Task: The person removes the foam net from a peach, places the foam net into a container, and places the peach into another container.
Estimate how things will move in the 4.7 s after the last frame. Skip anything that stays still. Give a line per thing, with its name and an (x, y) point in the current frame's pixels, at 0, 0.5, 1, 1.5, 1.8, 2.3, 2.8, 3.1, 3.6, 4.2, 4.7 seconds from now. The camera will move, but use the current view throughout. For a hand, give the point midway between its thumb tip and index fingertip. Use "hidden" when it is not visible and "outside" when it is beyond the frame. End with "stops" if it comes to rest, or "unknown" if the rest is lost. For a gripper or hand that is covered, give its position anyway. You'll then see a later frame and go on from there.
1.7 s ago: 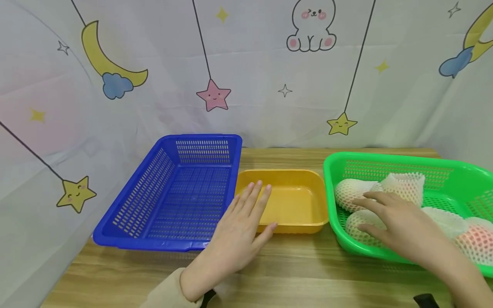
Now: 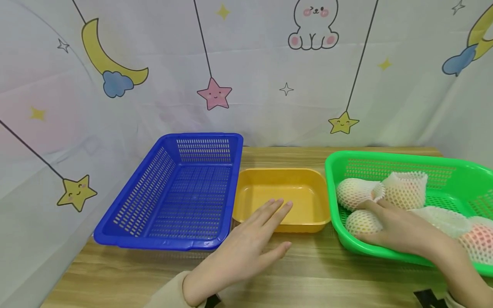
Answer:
yellow peach with red blush: (364, 225) (364, 225) (365, 225) (371, 222) (374, 219) (376, 210) (360, 209) (347, 213) (326, 222) (316, 226) (313, 223)
white foam net: (364, 225) (364, 225) (366, 225) (371, 222) (375, 219) (375, 210) (360, 210) (347, 214) (328, 223) (319, 227) (318, 225)
right hand: (346, 221) (346, 222) (348, 221) (355, 215) (359, 212) (359, 207) (347, 209) (336, 212) (319, 219) (310, 223) (313, 220)

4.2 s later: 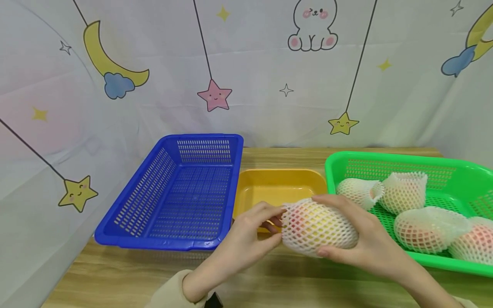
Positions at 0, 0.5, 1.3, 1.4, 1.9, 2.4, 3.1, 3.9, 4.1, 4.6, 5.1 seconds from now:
yellow peach with red blush: (316, 226) (313, 223) (306, 226) (306, 226) (302, 229) (300, 229) (296, 224) (295, 223) (294, 222) (292, 221) (289, 217)
left hand: (281, 222) (282, 222) (287, 226) (287, 226) (290, 229) (288, 230) (284, 227) (284, 223) (283, 223) (282, 220) (281, 217)
right hand: (310, 223) (313, 221) (311, 223) (311, 224) (308, 225) (311, 225) (321, 217) (326, 216) (328, 215) (330, 212) (332, 209)

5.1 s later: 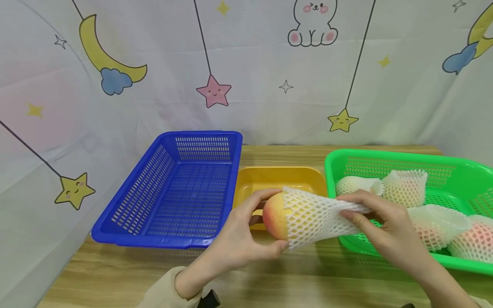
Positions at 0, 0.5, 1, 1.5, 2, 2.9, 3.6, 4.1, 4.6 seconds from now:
yellow peach with red blush: (288, 216) (285, 213) (280, 210) (257, 213) (219, 206) (197, 203) (199, 218) (198, 223) (197, 222)
white foam net: (319, 216) (323, 213) (325, 209) (318, 197) (289, 191) (264, 182) (256, 176) (252, 185) (252, 190)
left hand: (280, 216) (278, 213) (272, 208) (246, 205) (217, 199) (197, 199) (200, 213) (202, 214) (203, 208)
right hand: (332, 207) (337, 205) (338, 201) (337, 189) (300, 193) (266, 194) (249, 189) (240, 204) (239, 204)

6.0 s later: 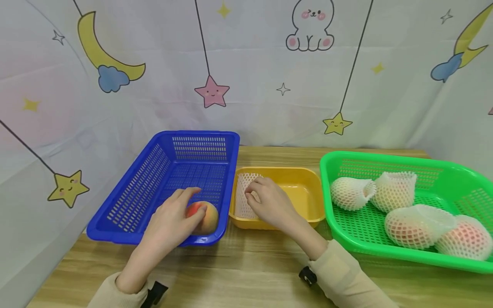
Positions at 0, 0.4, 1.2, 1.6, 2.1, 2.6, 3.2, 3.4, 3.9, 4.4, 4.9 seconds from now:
left hand: (200, 196) (209, 192) (230, 193) (242, 196) (255, 200) (263, 207) (267, 214) (269, 215) (269, 217) (265, 215) (253, 213)
right hand: (243, 194) (245, 195) (249, 195) (256, 198) (273, 197) (294, 201) (323, 201) (332, 201) (342, 195) (338, 192) (337, 191)

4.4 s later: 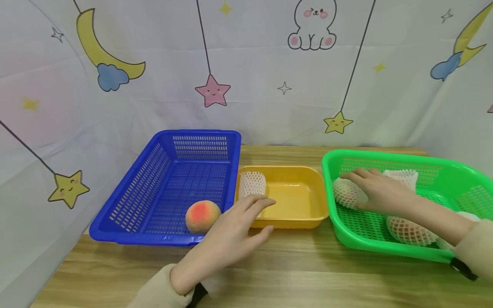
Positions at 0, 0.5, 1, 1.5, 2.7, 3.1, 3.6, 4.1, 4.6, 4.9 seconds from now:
speckled pink peach: (349, 192) (349, 190) (348, 190) (350, 190) (364, 195) (363, 197) (354, 199) (339, 204) (319, 209) (313, 213)
white foam net: (350, 192) (350, 190) (348, 190) (350, 190) (362, 195) (362, 197) (354, 199) (340, 204) (322, 209) (315, 213)
left hand: (270, 214) (257, 212) (240, 214) (237, 211) (244, 209) (245, 210) (255, 214) (263, 215) (275, 215) (275, 212)
right hand: (340, 190) (339, 189) (338, 189) (343, 189) (355, 192) (353, 192) (344, 196) (331, 200) (315, 204) (310, 209)

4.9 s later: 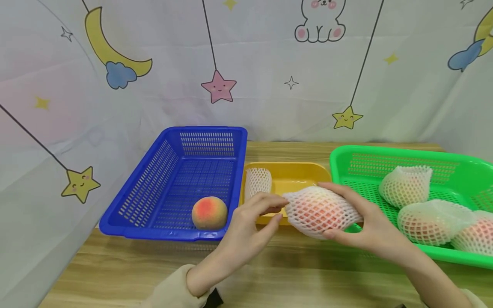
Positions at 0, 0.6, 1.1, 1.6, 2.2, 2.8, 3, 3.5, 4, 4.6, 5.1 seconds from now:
speckled pink peach: (319, 211) (313, 213) (305, 216) (297, 218) (294, 217) (288, 211) (286, 209) (284, 207) (269, 199) (217, 187) (191, 185)
white foam net: (321, 211) (317, 214) (313, 217) (307, 218) (307, 217) (311, 210) (313, 208) (325, 204) (337, 185) (303, 180) (288, 175)
left hand: (280, 209) (283, 214) (284, 217) (282, 216) (283, 220) (277, 211) (278, 209) (279, 207) (263, 199) (215, 184) (190, 184)
right hand: (317, 206) (315, 207) (312, 207) (311, 209) (316, 210) (326, 204) (329, 202) (342, 192) (355, 180) (317, 188) (295, 188)

